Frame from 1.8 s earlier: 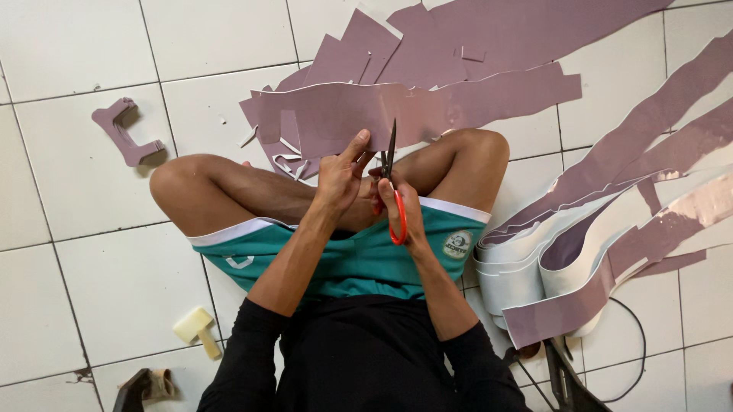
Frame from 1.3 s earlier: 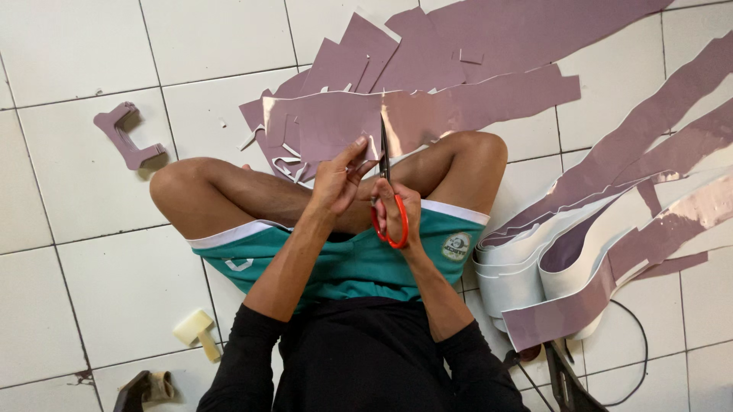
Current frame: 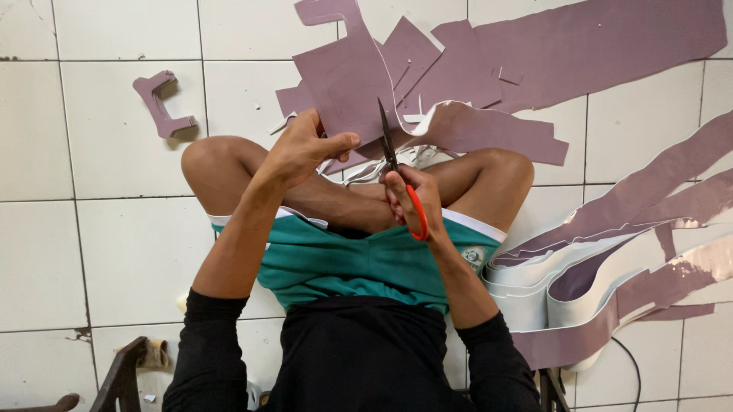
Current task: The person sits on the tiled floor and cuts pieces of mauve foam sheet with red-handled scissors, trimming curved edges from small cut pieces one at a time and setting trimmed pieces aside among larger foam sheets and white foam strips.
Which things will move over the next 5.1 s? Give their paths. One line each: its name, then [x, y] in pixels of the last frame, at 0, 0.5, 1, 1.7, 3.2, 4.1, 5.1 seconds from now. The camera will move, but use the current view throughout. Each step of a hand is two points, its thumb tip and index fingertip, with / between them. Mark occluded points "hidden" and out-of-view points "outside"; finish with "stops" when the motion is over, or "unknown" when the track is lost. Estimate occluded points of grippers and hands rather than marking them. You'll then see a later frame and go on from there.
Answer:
red-handled scissors: [394, 169] [406, 178] [412, 170] [409, 171] [407, 177] [400, 181] [393, 191]
long mauve foam strip: [444, 121] [466, 124] [486, 129] [479, 125] [467, 127] [458, 130] [445, 129]
left hand: [354, 140]/[351, 140] [380, 116]/[368, 78] [391, 123]/[392, 75] [384, 118]/[386, 75] [385, 135]/[386, 125] [375, 136]/[377, 106] [369, 141]/[366, 112]
right hand: [392, 173]/[382, 185] [404, 180]/[389, 183] [407, 179]/[398, 177] [397, 175]/[398, 189] [398, 179]/[388, 186] [388, 179]/[376, 181] [380, 182]/[369, 182]

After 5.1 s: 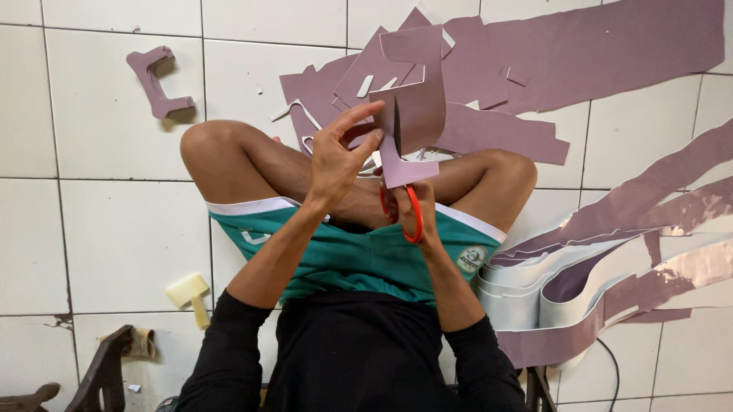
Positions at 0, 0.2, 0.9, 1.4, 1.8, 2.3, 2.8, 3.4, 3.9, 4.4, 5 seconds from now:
red-handled scissors: [401, 187] [400, 188] [385, 189] [370, 170] [368, 170] [367, 166] [324, 173] [325, 156] [389, 159] [417, 164] [473, 143]
long mauve foam strip: [458, 126] [456, 125] [430, 123] [426, 121] [441, 123] [446, 124] [396, 119] [378, 134] [418, 131] stops
C-shaped mauve foam piece: [389, 154] [386, 149] [360, 154] [371, 156] [382, 142] [383, 141] [274, 157] [262, 164] [314, 114] [363, 109] [391, 163]
left hand: [381, 134]/[380, 103] [379, 136]/[370, 100] [344, 125]/[352, 110] [334, 132]/[336, 117] [340, 135]/[339, 123] [343, 135]/[342, 122] [265, 105]/[271, 109] [253, 108]/[255, 112] [339, 105]/[332, 105] [371, 109]/[370, 106] [391, 131]/[409, 135]
right hand: [389, 177]/[377, 176] [386, 180]/[379, 189] [369, 176]/[362, 188] [367, 171]/[353, 181] [363, 170]/[350, 179] [358, 168]/[352, 181] [321, 176]/[317, 188] [316, 161]/[323, 179] [373, 168]/[372, 160] [413, 167]/[398, 175] [440, 141]/[449, 133]

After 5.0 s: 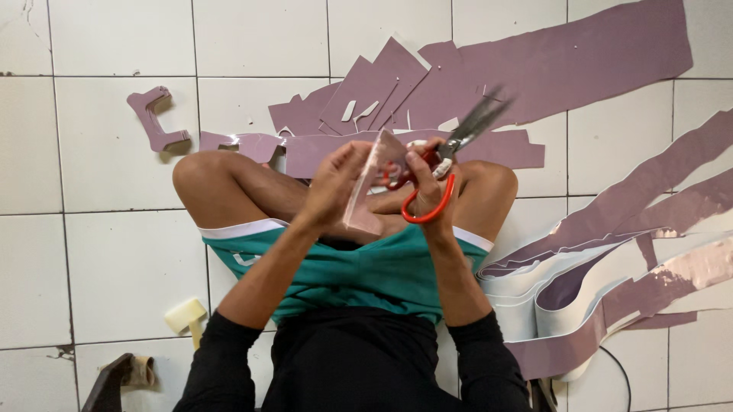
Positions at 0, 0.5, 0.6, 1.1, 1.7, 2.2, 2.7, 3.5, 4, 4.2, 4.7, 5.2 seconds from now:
red-handled scissors: [443, 158] [398, 179] [386, 178] [375, 175] [383, 180] [386, 176] [383, 177] [391, 181] [388, 180] [387, 182] stops
C-shaped mauve foam piece: [366, 181] [307, 98] [303, 101] [299, 107] [305, 111] [329, 139] [342, 151] [330, 133] [331, 122] [335, 109] [367, 96] [369, 114]
left hand: [364, 152]/[381, 155] [352, 106]/[336, 67] [350, 109]/[331, 69] [345, 117]/[327, 76] [348, 116]/[338, 82] [352, 140]/[357, 122] [361, 144]/[356, 129] [353, 148]/[345, 113] [361, 154]/[355, 128] [360, 148]/[347, 124] [356, 142]/[356, 115] [360, 148]/[362, 133]
right hand: [412, 158]/[420, 151] [393, 180]/[381, 176] [378, 180]/[369, 175] [363, 178]/[357, 167] [366, 184]/[366, 186] [374, 177]/[363, 175] [371, 178]/[358, 179] [376, 185]/[368, 179] [373, 179]/[363, 170] [372, 182]/[362, 178] [376, 192]/[371, 193] [376, 187]/[364, 181]

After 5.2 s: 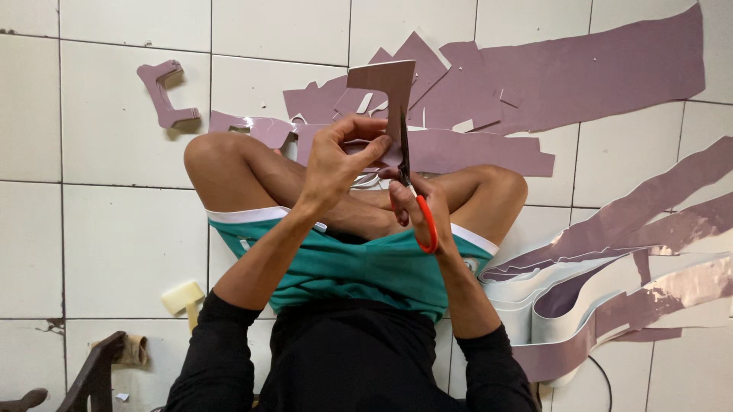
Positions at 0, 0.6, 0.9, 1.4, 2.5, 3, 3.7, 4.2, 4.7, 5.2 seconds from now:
red-handled scissors: [408, 183] [404, 187] [409, 187] [405, 193] [410, 185] [416, 187] [397, 168] [393, 176] stops
C-shaped mauve foam piece: [396, 109] [388, 119] [396, 135] [387, 148] [396, 183] [378, 176] [356, 157] [343, 150] [333, 138] [344, 153]
left hand: [383, 142]/[386, 127] [381, 133]/[381, 104] [387, 148]/[388, 119] [374, 127]/[364, 91] [388, 158]/[380, 117] [382, 153]/[373, 98] [379, 147]/[375, 115] [367, 141]/[358, 116] [356, 135]/[362, 123] [365, 147]/[367, 134]
right hand: [395, 183]/[382, 176] [390, 189]/[383, 184] [392, 183]/[390, 188] [389, 194]/[389, 207] [396, 183]/[388, 182] [401, 189]/[391, 179] [384, 167]/[374, 160] [384, 175]/[369, 174] [380, 186]/[374, 189] [390, 178]/[375, 193]

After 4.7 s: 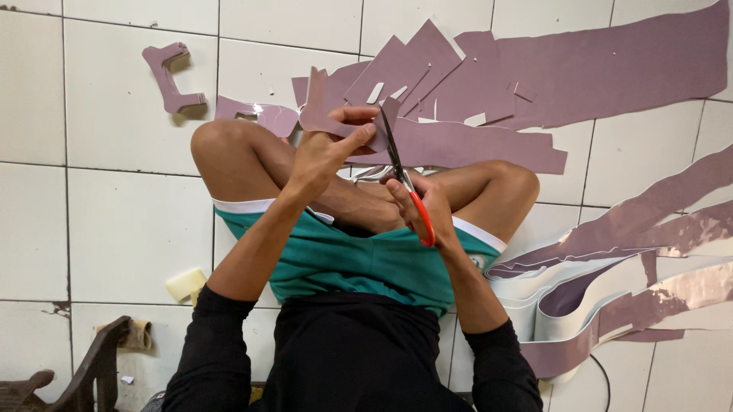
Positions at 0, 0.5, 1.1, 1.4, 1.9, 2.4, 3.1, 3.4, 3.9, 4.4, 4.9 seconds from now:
red-handled scissors: [402, 177] [404, 175] [402, 177] [378, 169] [274, 182] [272, 166] [313, 156] [380, 168] [407, 179] [409, 182] [412, 187]
long mauve foam strip: [412, 142] [412, 142] [412, 142] [412, 142] [412, 142] [412, 142] [412, 142] [335, 111] [460, 137] [479, 141] [464, 142]
C-shaped mauve foam piece: [344, 129] [355, 145] [362, 150] [318, 141] [156, 78] [167, 78] stops
left hand: [369, 128]/[375, 114] [378, 140]/[380, 127] [386, 142]/[385, 130] [335, 142]/[323, 122] [151, 73]/[153, 78] [168, 67]/[123, 29] [258, 76]/[250, 71] [284, 112]/[279, 107] [356, 110]/[357, 87] [388, 126]/[383, 96] [397, 138]/[395, 110]
right hand: [391, 180]/[384, 183] [402, 173]/[385, 187] [400, 175]/[382, 192] [374, 163]/[359, 172] [264, 188]/[263, 198] [266, 168]/[261, 182] [318, 153]/[299, 168] [379, 163]/[360, 172] [406, 175]/[389, 182] [401, 185]/[391, 184] [404, 187]/[396, 204]

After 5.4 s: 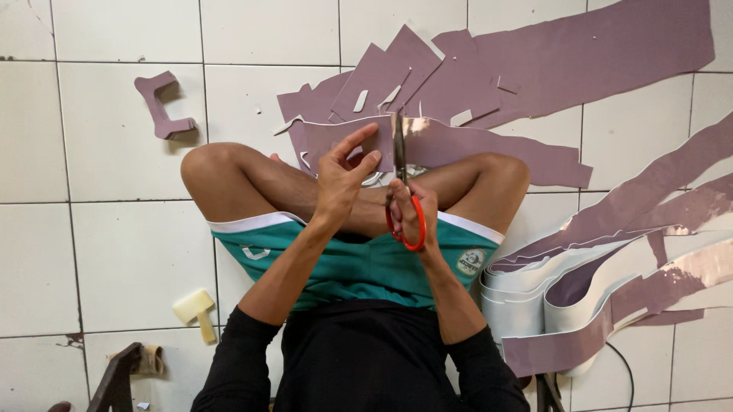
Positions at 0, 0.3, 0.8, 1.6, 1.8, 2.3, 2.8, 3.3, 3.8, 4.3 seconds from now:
red-handled scissors: [402, 181] [437, 158] [414, 164] [401, 172] [390, 179] [387, 175] [408, 175] [394, 181] [395, 185] [394, 189]
C-shaped mauve foam piece: hidden [369, 158] [291, 104] [292, 110] [287, 92] [306, 89] [326, 82] [373, 84] [378, 90] [375, 95]
small mauve foam offcut: hidden [402, 158] [451, 144] hidden hidden hidden hidden hidden hidden hidden
left hand: [377, 154]/[373, 126] [397, 185]/[401, 154] [320, 116]/[326, 117] [332, 133]/[329, 118] [329, 114]/[325, 100] [348, 118]/[346, 100] [352, 120]/[347, 91] [360, 121]/[355, 80] [363, 127]/[360, 83] [355, 113]/[361, 94]
right hand: [397, 180]/[389, 196] [410, 165]/[422, 157] [389, 174]/[429, 140] [384, 177]/[398, 171] [372, 187]/[389, 166] [379, 179]/[371, 175] [390, 180]/[395, 177] [386, 185]/[377, 179] [383, 189]/[378, 184] [379, 193]/[380, 195]

